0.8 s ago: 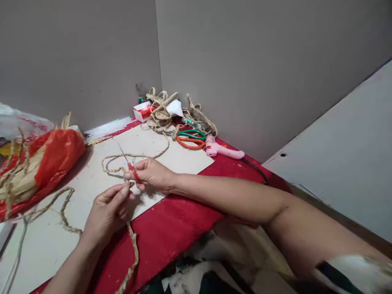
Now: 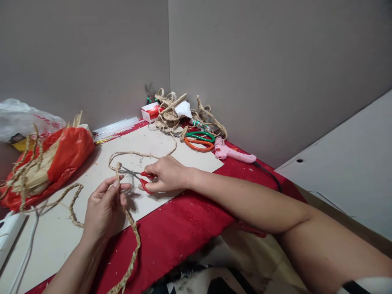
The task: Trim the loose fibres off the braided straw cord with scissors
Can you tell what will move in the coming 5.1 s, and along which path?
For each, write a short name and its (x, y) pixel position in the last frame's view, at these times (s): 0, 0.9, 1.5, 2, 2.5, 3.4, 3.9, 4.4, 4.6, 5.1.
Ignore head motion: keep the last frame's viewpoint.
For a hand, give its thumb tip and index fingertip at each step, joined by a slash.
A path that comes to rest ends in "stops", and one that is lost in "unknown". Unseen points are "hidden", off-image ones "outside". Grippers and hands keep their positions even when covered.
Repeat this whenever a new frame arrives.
small red-handled scissors: (138, 176) (139, 181) (139, 181) (139, 185) (139, 181) (143, 156) (145, 155) (147, 151) stops
long braided straw cord: (118, 180) (122, 183) (123, 181) (123, 181) (121, 181) (137, 182) (135, 183) (139, 184) (138, 183) (143, 182)
left hand: (121, 183)/(120, 179) (126, 185)/(123, 181) (127, 184)/(124, 181) (127, 185)/(124, 181) (126, 183)/(123, 180) (137, 188)/(137, 186) (137, 188)/(134, 181) (139, 190)/(141, 190) (137, 188)/(139, 191) (146, 187)/(147, 183)
right hand: (145, 186)/(153, 180) (144, 188)/(150, 180) (147, 184)/(152, 180) (145, 191)/(153, 183) (146, 186)/(152, 183) (133, 167)/(141, 171) (135, 164)/(152, 169) (139, 160)/(154, 166) stops

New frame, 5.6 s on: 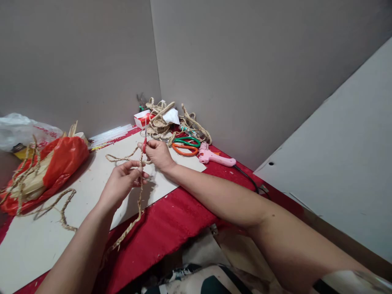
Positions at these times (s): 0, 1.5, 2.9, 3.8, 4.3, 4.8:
small red-handled scissors: (145, 141) (132, 167) (128, 180) (130, 177) stops
long braided straw cord: (141, 169) (115, 170) (108, 180) stops
left hand: (147, 167)/(144, 167) (118, 169)/(118, 166) (112, 180)/(112, 176) stops
right hand: (136, 142)/(147, 153) (136, 177)/(145, 171) (133, 185)/(140, 182) stops

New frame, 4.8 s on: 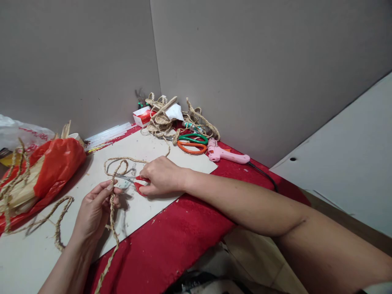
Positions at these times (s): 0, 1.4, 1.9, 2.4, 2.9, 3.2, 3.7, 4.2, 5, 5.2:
small red-handled scissors: (134, 180) (135, 178) (136, 174) (136, 171) (133, 186) (134, 180) (133, 186) (133, 169) (141, 153) (142, 154)
long braided straw cord: (113, 185) (112, 187) (113, 188) (110, 185) (111, 186) (114, 187) (114, 187) (125, 191) (132, 193) (124, 188)
left hand: (118, 187)/(116, 182) (115, 187)/(118, 180) (116, 191)/(118, 179) (114, 187)/(114, 186) (118, 188)/(112, 188) (119, 189)/(115, 186) (120, 190)/(115, 185) (129, 194)/(124, 188) (136, 196)/(135, 194) (127, 192)/(126, 187)
right hand: (140, 189)/(149, 184) (141, 184)/(148, 183) (141, 183)/(150, 181) (142, 178)/(151, 179) (140, 193)/(149, 188) (141, 187)/(149, 183) (139, 193)/(147, 185) (128, 178)/(141, 186) (132, 162)/(143, 167) (133, 163)/(149, 169)

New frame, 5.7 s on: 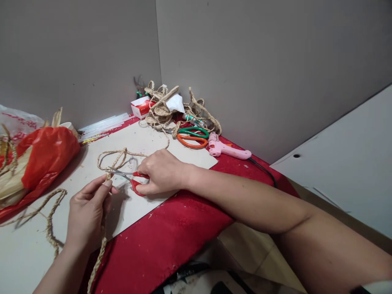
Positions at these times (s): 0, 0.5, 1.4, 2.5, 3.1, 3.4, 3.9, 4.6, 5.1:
left hand: (114, 180)/(113, 176) (114, 183)/(112, 179) (113, 181)/(111, 176) (120, 184)/(116, 178) (118, 182)/(116, 177) (116, 182)/(114, 178) (116, 180)/(115, 178) (104, 185)/(104, 176) (108, 183)/(106, 182)

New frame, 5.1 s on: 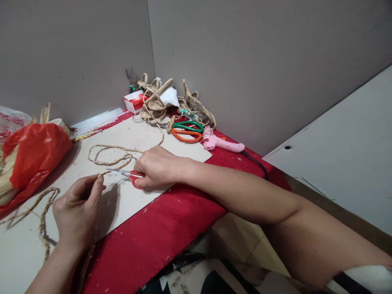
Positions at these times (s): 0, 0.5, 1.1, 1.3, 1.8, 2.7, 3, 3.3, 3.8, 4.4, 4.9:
small red-handled scissors: (128, 175) (127, 177) (127, 176) (125, 177) (123, 182) (127, 179) (126, 181) (127, 180) (128, 180) (124, 156) (125, 152)
long braided straw cord: (100, 176) (99, 175) (97, 175) (99, 177) (100, 177) (102, 178) (103, 182) (105, 181) (105, 181) (120, 183) (123, 185)
left hand: (101, 180)/(100, 179) (99, 181)/(97, 178) (98, 180)/(96, 179) (102, 181)/(99, 179) (103, 180)/(98, 178) (105, 178)/(99, 169) (105, 179)/(95, 171) (109, 179)/(97, 169) (108, 180)/(95, 169) (122, 191)/(110, 175) (124, 191)/(122, 180)
right hand: (137, 180)/(145, 178) (134, 186)/(147, 181) (135, 186)/(149, 181) (134, 187)/(148, 182) (133, 192)/(149, 185) (136, 188)/(149, 182) (137, 189)/(147, 182) (136, 189)/(145, 180) (138, 184)/(143, 182) (114, 166)/(121, 171) (113, 164)/(122, 166)

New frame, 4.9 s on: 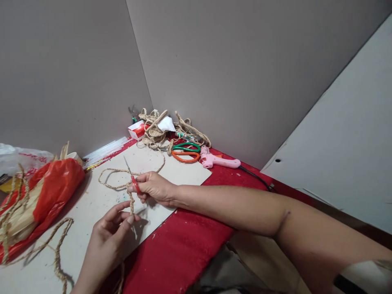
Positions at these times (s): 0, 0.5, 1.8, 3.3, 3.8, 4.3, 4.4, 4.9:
small red-handled scissors: (133, 179) (129, 187) (129, 184) (132, 193) stops
long braided straw cord: (132, 210) (116, 204) (115, 204) (108, 206) (113, 204) stops
left hand: (134, 216)/(131, 205) (119, 209)/(114, 197) (118, 207)/(114, 196) (111, 206)/(112, 201) (114, 207)/(114, 199) (112, 208)/(111, 197) stops
right hand: (124, 191)/(131, 192) (130, 199)/(145, 197) (131, 196)/(142, 199) (139, 204)/(147, 194) (139, 205)/(149, 195) (141, 199)/(150, 197) (140, 201)/(149, 196) (140, 202)/(149, 199)

